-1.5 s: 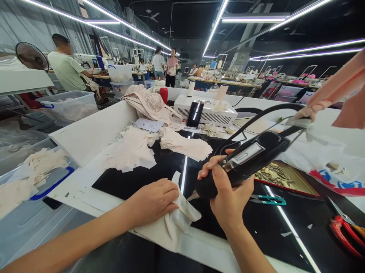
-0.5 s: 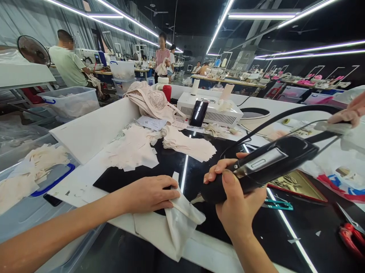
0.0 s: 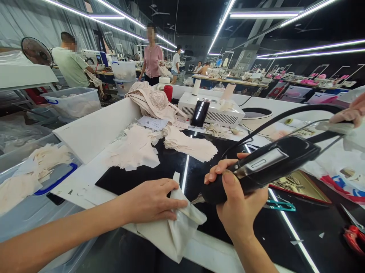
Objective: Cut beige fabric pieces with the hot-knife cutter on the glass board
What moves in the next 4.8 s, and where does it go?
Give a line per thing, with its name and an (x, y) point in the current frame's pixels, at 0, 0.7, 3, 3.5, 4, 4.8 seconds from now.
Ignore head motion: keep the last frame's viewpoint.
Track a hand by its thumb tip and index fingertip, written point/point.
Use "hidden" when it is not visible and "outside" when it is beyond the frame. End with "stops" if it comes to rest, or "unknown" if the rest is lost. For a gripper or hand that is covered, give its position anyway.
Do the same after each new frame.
black hot-knife cutter: (258, 168) (249, 159) (337, 190) (355, 173) stops
beige fabric piece: (178, 221) (178, 224) (218, 255) (190, 195) (187, 164) (188, 145)
left hand: (175, 219)/(186, 204) (176, 221)/(185, 205) (206, 206)/(202, 211) (174, 167)/(179, 178) (177, 139)/(170, 151) unknown
right hand: (220, 167)/(238, 159) (211, 158)/(228, 152) (188, 167)/(187, 188) (179, 171)/(176, 176) (181, 150)/(179, 152) (206, 140)/(205, 137)

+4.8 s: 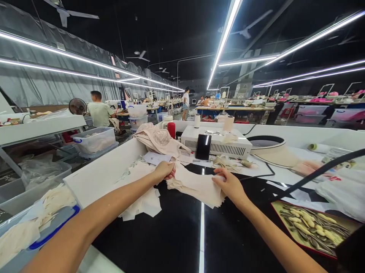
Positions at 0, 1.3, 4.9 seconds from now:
right hand: (214, 178)/(213, 173) (196, 198)/(191, 194) unknown

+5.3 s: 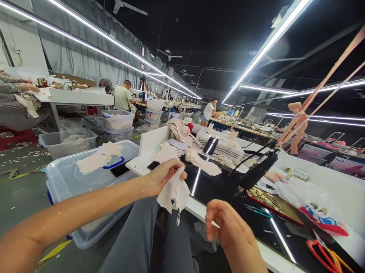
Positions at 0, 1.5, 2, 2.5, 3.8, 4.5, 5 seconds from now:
black hot-knife cutter: (258, 171) (258, 171) (258, 171) (258, 171) (258, 171) (252, 163) (250, 161)
beige fabric piece: (174, 191) (164, 198) (181, 195) (194, 192) (214, 202) (216, 206) (217, 205)
left hand: (183, 168)/(178, 170) (174, 196)/(171, 195) unknown

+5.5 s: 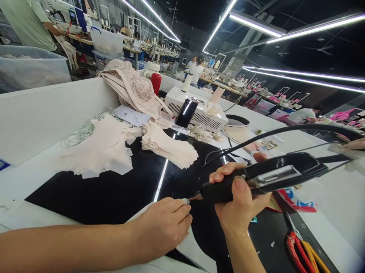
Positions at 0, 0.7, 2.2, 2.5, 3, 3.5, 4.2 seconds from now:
beige fabric piece: (182, 239) (178, 237) (175, 236) stops
left hand: (191, 226)/(191, 217) (182, 221)/(186, 216) (184, 226)/(186, 212) (186, 226)/(186, 211) (186, 226)/(186, 210) (185, 223)/(185, 207) (183, 224)/(185, 207)
right hand: (232, 171)/(256, 154) (229, 170)/(248, 157) (231, 170)/(249, 157) (228, 169)/(248, 157) (229, 169)/(248, 158) stops

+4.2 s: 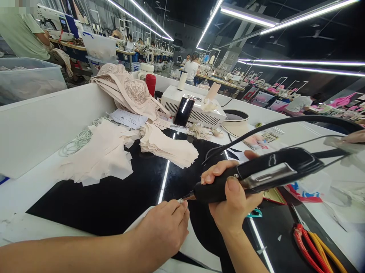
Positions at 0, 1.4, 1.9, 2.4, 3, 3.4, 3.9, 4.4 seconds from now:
black hot-knife cutter: (257, 176) (327, 230) (320, 226) (304, 217) (303, 214) (314, 219) (318, 224) (322, 228)
beige fabric piece: (180, 239) (161, 206) stops
left hand: (187, 224)/(188, 207) (199, 234)/(196, 241) (204, 229)/(195, 241) (203, 225)/(195, 233) (201, 228)/(193, 236) (202, 230)/(193, 237) (207, 234)/(199, 237) (207, 233)/(197, 238)
right hand: (226, 172)/(245, 156) (276, 215)/(294, 214) (270, 210)/(301, 204) (262, 208)/(285, 200) (262, 208)/(282, 198) (267, 209)/(288, 203) (269, 211)/(293, 204) (270, 212)/(302, 211)

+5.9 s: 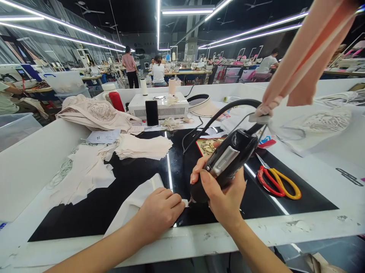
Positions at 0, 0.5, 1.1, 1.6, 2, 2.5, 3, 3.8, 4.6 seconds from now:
black hot-knife cutter: (225, 165) (225, 166) (224, 164) (221, 163) (206, 157) (209, 158) (214, 160) (216, 167) (216, 163)
beige fabric piece: (143, 197) (148, 193) (150, 194) (152, 194) (152, 195) (152, 195) (151, 195) (151, 195) (160, 195)
left hand: (181, 203)/(181, 207) (168, 202)/(172, 207) (166, 201)/(169, 207) (169, 203)/(171, 209) (170, 203)/(172, 210) (168, 202)/(171, 210) (168, 203)/(171, 210) (168, 203)/(172, 208) (162, 199)/(166, 201)
right hand: (197, 168)/(214, 160) (198, 169)/(214, 160) (198, 169)/(211, 151) (198, 167)/(213, 142) (185, 163)/(200, 141) (188, 162)/(202, 139) (192, 163)/(207, 140) (194, 170)/(209, 150) (192, 166)/(207, 148)

